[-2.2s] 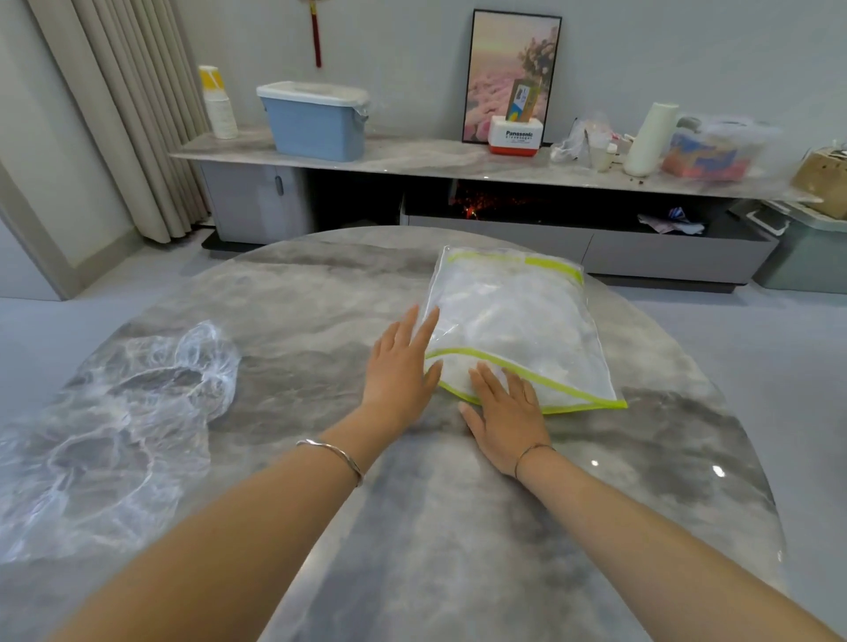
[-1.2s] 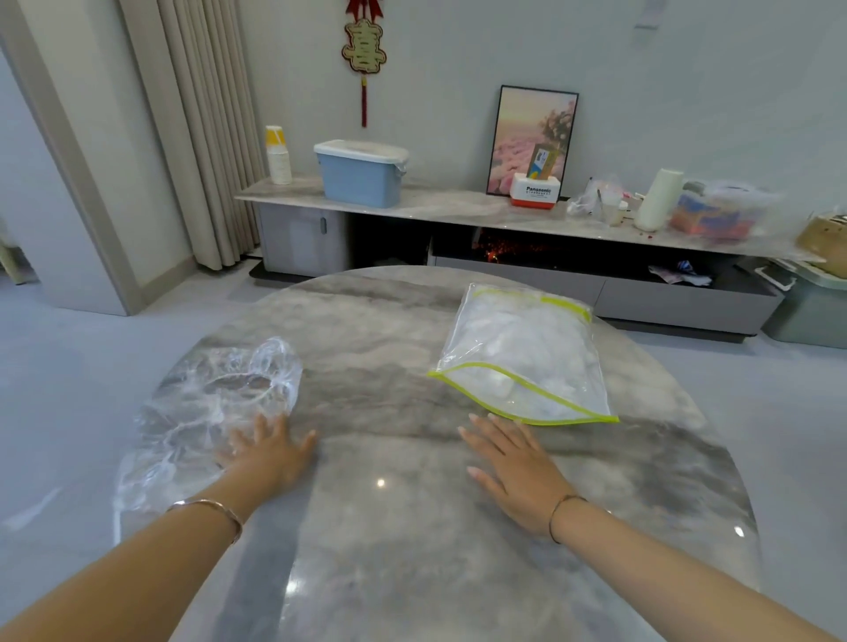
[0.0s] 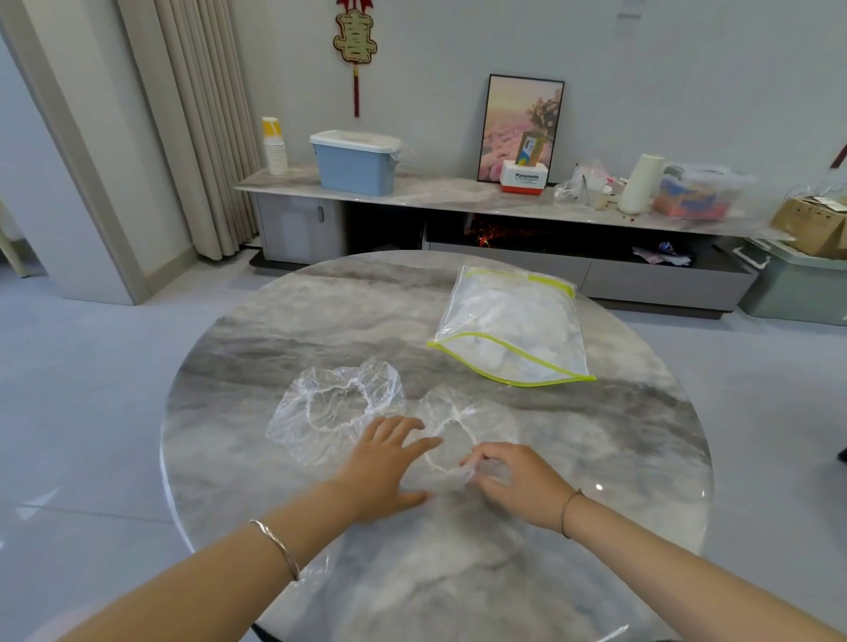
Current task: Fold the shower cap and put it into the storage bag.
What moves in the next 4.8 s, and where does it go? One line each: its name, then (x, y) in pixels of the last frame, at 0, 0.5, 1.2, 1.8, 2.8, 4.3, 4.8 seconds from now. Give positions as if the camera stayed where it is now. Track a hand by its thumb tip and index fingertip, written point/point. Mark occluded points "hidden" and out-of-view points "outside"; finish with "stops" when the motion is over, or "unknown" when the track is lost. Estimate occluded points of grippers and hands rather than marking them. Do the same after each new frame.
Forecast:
clear plastic shower cap: (459, 434) (476, 463) (497, 469) (479, 467) (461, 452) (458, 460) (453, 462)
left hand: (437, 489)/(441, 436) (436, 465)/(436, 476) (478, 488)/(487, 450) (448, 470)/(448, 443) (431, 452)/(408, 475) (451, 497)/(452, 451) (431, 455)/(410, 469)
right hand: (470, 471)/(469, 473) (505, 477)/(510, 475) (503, 461)/(520, 453) (468, 528)/(458, 480) (464, 468)/(482, 459) (471, 492)/(462, 470) (472, 467)/(485, 477)

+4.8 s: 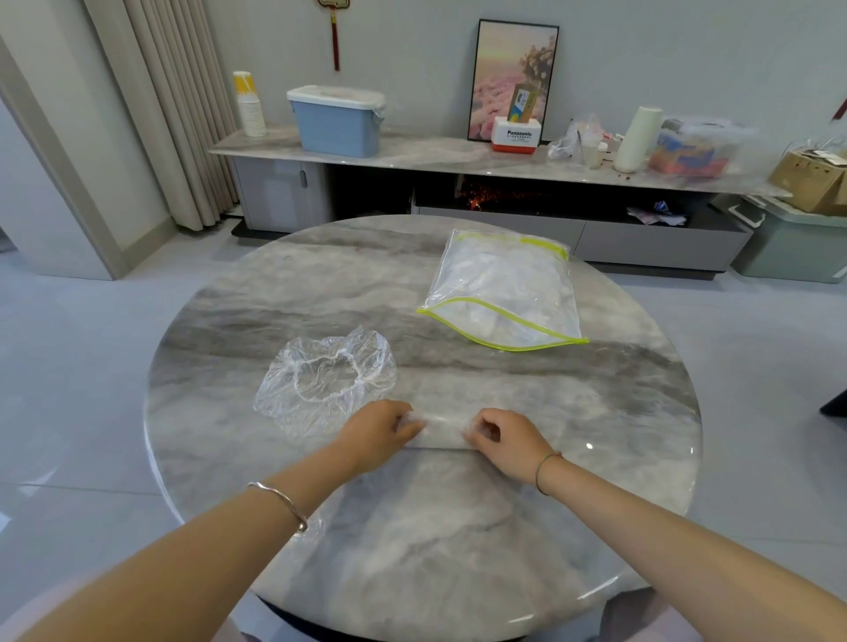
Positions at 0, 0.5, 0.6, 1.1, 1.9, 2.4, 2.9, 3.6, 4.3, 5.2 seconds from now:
clear plastic shower cap: (443, 429) (447, 446) (452, 447) (444, 437) (440, 445) (439, 447) (470, 345) hidden hidden hidden
clear plastic shower cap: (326, 380) (326, 380) (326, 380) (326, 380) (326, 380) (326, 380) (326, 380) (326, 380) (371, 390) (424, 412)
left hand: (421, 422)/(400, 437) (404, 457)/(440, 435) (408, 470)/(436, 454) (448, 473)/(443, 429) (431, 432)/(410, 457) (430, 421)/(417, 430) (437, 340)/(424, 305) (432, 306)/(437, 281) (441, 441)/(427, 402) (388, 417)/(379, 437)
right hand: (464, 432)/(476, 442) (457, 430)/(478, 437) (458, 432)/(480, 436) (454, 456)/(439, 437) (443, 435)/(466, 455) (445, 431)/(454, 431) (479, 366)/(475, 341) (457, 310)/(455, 293) (487, 384)/(459, 340) (461, 441)/(466, 453)

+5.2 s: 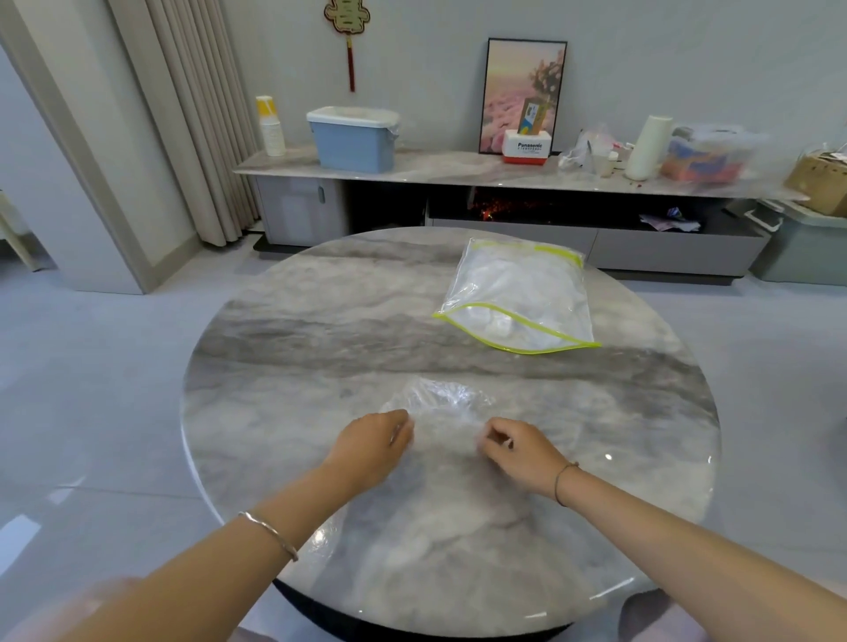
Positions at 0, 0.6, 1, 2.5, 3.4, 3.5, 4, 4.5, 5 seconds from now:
clear plastic shower cap: (443, 413) (451, 448) (452, 451) (453, 441) (453, 455) (451, 451) (447, 451) (468, 450) (463, 442)
left hand: (409, 418)/(401, 438) (425, 421)/(425, 408) (436, 465)/(446, 422) (417, 443)/(389, 463) (445, 470)/(451, 433) (437, 451)/(449, 430) (424, 437)/(412, 448) (447, 475)/(453, 449) (454, 472)/(457, 439)
right hand: (480, 442)/(485, 453) (479, 423)/(481, 401) (463, 456)/(463, 416) (494, 439)/(489, 432) (453, 475)/(451, 445) (451, 472)/(455, 445) (463, 442)/(492, 456) (466, 446)/(491, 442) (487, 435)/(472, 428)

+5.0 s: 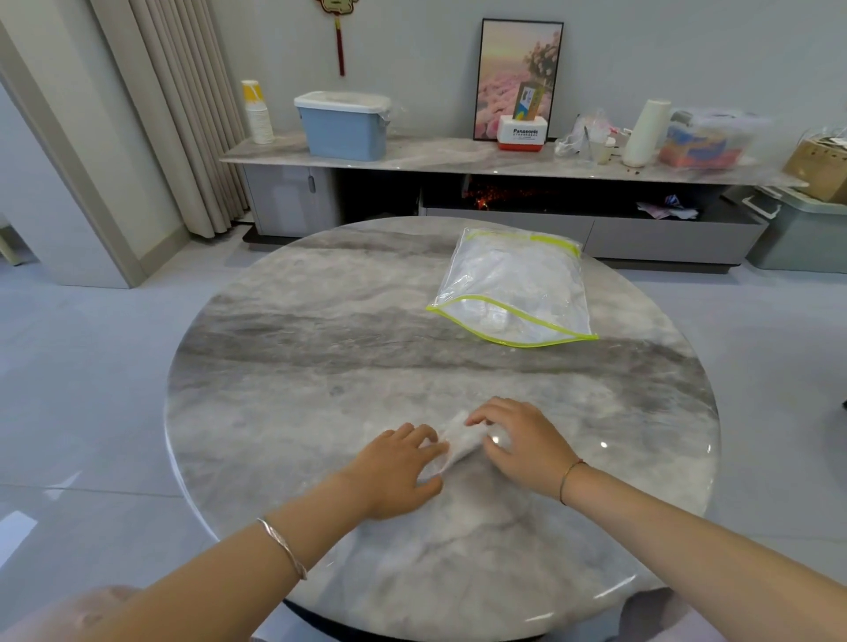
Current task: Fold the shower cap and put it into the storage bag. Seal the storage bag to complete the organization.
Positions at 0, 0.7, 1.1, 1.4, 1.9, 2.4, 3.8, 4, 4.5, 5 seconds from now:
clear plastic shower cap: (457, 442) (437, 439) (444, 445) (452, 427) (468, 314) hidden hidden hidden hidden hidden
zip storage bag with green trim: (513, 287) (513, 287) (513, 287) (513, 287) (512, 279) (503, 277) (465, 335) (462, 333) (422, 234) (482, 241)
left hand: (448, 474)/(451, 437) (416, 466)/(428, 442) (423, 428)/(404, 456) (420, 398)/(410, 414) (433, 295)/(439, 307) (422, 307)/(433, 314) (504, 441)/(492, 393) (497, 419)/(487, 383) (445, 283)/(437, 252) (537, 55)/(523, 17)
right hand: (481, 435)/(466, 427) (446, 456)/(445, 449) (445, 432)/(464, 430) (458, 417)/(470, 415) (471, 336)/(473, 307) (473, 309)/(472, 291) (551, 404)/(526, 371) (544, 404)/(526, 381) (511, 220)/(504, 225) (621, 51)/(604, 59)

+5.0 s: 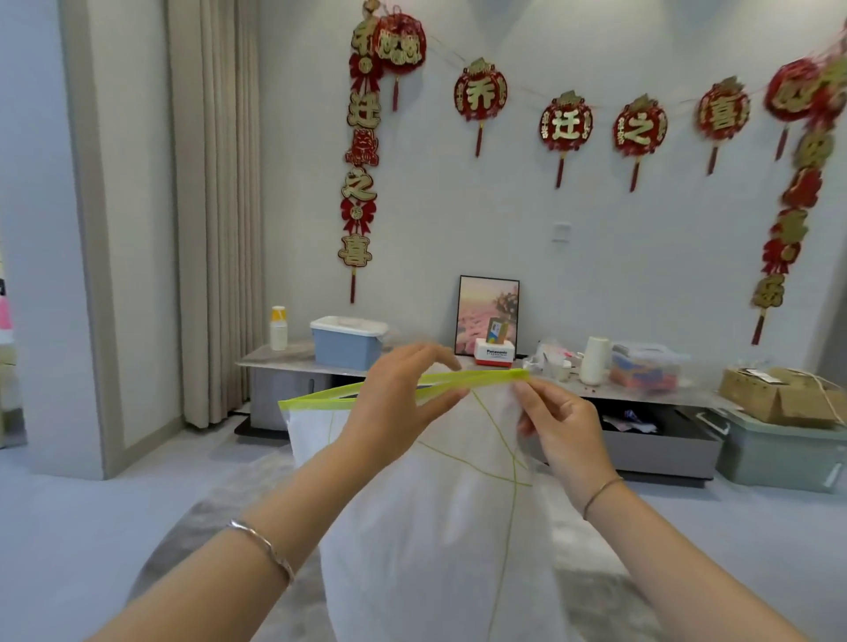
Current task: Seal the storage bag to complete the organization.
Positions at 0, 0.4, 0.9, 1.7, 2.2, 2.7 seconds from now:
zip storage bag with green trim: (430, 510) (462, 517) (453, 527) (462, 531) (476, 510) (443, 439)
left hand: (465, 387)/(457, 366) (502, 400)/(486, 390) (548, 376)/(532, 379) (439, 383)/(426, 387) (402, 363)/(393, 362) (341, 412)/(340, 405)
right hand: (517, 382)/(507, 386) (548, 392)/(537, 394) (544, 388)/(541, 398) (564, 383)/(568, 387) (487, 365)/(506, 370) (530, 396)/(523, 386)

